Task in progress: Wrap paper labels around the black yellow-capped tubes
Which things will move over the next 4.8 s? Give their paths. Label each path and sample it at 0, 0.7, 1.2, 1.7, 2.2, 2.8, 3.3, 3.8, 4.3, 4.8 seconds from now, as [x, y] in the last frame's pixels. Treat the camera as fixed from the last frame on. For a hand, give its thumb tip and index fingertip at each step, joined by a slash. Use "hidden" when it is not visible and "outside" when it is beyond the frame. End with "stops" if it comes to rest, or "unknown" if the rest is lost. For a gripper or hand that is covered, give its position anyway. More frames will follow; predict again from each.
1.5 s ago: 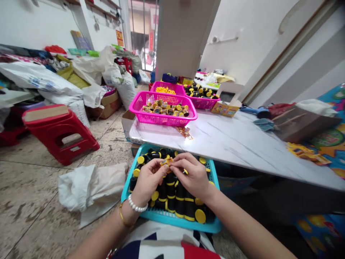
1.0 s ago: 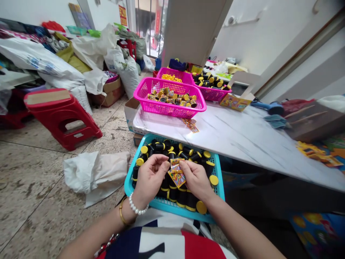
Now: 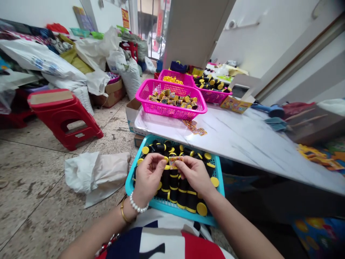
colorful printed label: [174, 161] [170, 165] [167, 166] [161, 162] [164, 162] [167, 168] [169, 165] [170, 169] [163, 170] [172, 164]
black yellow-capped tube: hidden hidden hidden [181, 164] [183, 160] [178, 171] [179, 167] [178, 171] [165, 171] [175, 167]
left hand: [166, 161]/[166, 158] [168, 166]/[168, 165] [164, 167]/[165, 167] [160, 160]/[156, 162] [164, 159]/[161, 161] [167, 164]/[164, 167] [164, 162]/[164, 163] [169, 164]/[166, 162] [172, 179]/[168, 167] [183, 173]/[180, 162]
right hand: [174, 160]/[175, 168] [171, 167]/[175, 178] [187, 137]/[186, 143] [184, 167]/[177, 161] [178, 168]/[175, 155] [172, 180]/[168, 161] [171, 172]/[170, 161] [169, 179]/[169, 161] unknown

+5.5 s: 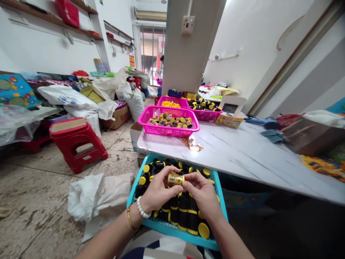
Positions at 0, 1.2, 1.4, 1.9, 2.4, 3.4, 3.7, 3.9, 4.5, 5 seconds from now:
colorful printed label: [175, 179] [180, 191] [180, 191] [179, 189] [179, 180] [179, 193] [179, 192] [181, 188] hidden hidden
black yellow-capped tube: [176, 179] [181, 193] [181, 193] [180, 191] [180, 180] [180, 194] [180, 192] [181, 188] hidden hidden
left hand: [182, 185]/[180, 172] [179, 181]/[182, 184] [179, 182]/[183, 185] [178, 180]/[179, 185] [185, 183]/[183, 178] [178, 181]/[178, 190] [178, 182]/[177, 192] [171, 182]/[171, 189] [162, 186]/[161, 190] [168, 186]/[167, 191]
right hand: [182, 181]/[184, 178] [186, 190]/[185, 188] [185, 192]/[183, 190] [184, 191]/[184, 187] [184, 184]/[186, 181] [184, 195]/[182, 186] [180, 199]/[178, 190] [184, 189]/[182, 187] [169, 174]/[171, 170] [199, 147]/[200, 146]

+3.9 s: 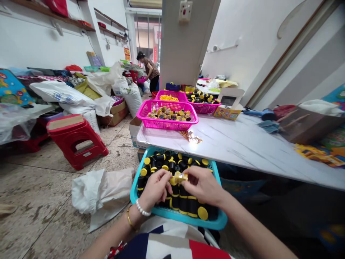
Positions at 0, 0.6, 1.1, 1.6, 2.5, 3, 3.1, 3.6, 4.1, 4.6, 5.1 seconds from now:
colorful printed label: hidden hidden [193, 139] [174, 167] [170, 178] [169, 176] [168, 179] [162, 174] [157, 168] [163, 163] [162, 167]
black yellow-capped tube: hidden hidden hidden hidden hidden hidden hidden hidden [171, 158] [171, 160] [170, 166]
left hand: [172, 172]/[172, 179] [163, 176]/[162, 181] [169, 176]/[168, 181] [169, 165]/[169, 166] [170, 176]/[167, 182] [170, 177]/[169, 180] [170, 181]/[168, 184] unknown
right hand: [184, 179]/[182, 177] [169, 166]/[171, 163] [199, 139]/[199, 139] [182, 170]/[178, 170] [177, 178]/[170, 171] [174, 177]/[176, 185] [172, 181]/[175, 191] [173, 158]/[170, 157] [176, 159]/[172, 153] [176, 161]/[172, 156] [171, 165]/[171, 163]

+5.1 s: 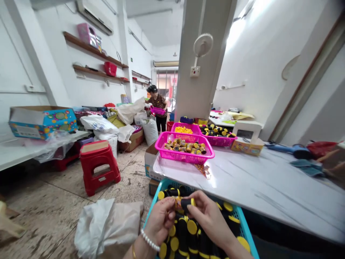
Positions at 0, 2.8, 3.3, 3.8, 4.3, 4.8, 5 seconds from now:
colorful printed label: [178, 204] hidden hidden [185, 227] [187, 221] [192, 224] [193, 226]
black yellow-capped tube: [187, 204] hidden hidden [188, 229] [189, 222] [194, 227] [195, 230]
left hand: [177, 198]/[178, 202] [176, 238]/[183, 228] unknown

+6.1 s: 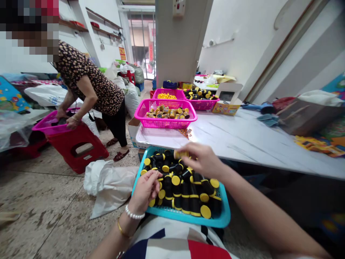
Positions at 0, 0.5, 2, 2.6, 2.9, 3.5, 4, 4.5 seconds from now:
colorful printed label: hidden hidden [182, 142] [168, 166] [164, 150] [157, 164] [168, 159] [165, 164]
left hand: [160, 172]/[162, 176] [157, 168]/[157, 172] [164, 169]/[165, 172] [167, 163]/[170, 169] [160, 147]/[163, 153] [160, 159]/[160, 162] [155, 161]/[155, 161] [157, 165]/[160, 163]
right hand: [183, 154]/[176, 151] [175, 187]/[167, 178] [184, 142]/[183, 143] [169, 165]/[174, 174] [183, 134]/[187, 142] [171, 150]/[173, 161] [170, 154]/[173, 162] [170, 158]/[173, 168]

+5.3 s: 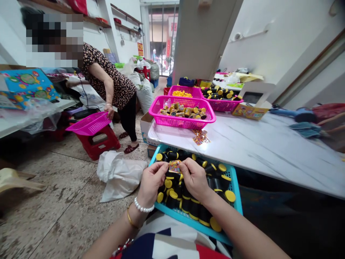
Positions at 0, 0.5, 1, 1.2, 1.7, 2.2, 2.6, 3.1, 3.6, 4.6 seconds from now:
colorful printed label: [175, 167] [171, 168] [167, 171] [170, 174] [174, 170] [175, 171] [178, 174] [182, 173] [188, 183] [187, 183]
black yellow-capped tube: hidden hidden hidden [193, 182] [187, 170] [184, 172] [183, 175] [184, 174] [190, 184] [187, 184]
left hand: [168, 164]/[169, 167] [170, 169]/[170, 170] [166, 168]/[164, 170] [169, 171]/[169, 171] [173, 167]/[171, 168] [175, 167]/[172, 169] [176, 173]/[175, 165] [191, 175]/[192, 176] [186, 174]/[191, 178] [186, 174]/[188, 185]
right hand: [181, 164]/[181, 171] [176, 168]/[176, 173] [188, 163]/[185, 164] [188, 185]/[187, 174] [192, 175]/[189, 166] [188, 178]/[186, 170] [187, 181]/[185, 170] [193, 180]/[188, 173] [195, 186]/[195, 182] [193, 188]/[192, 187]

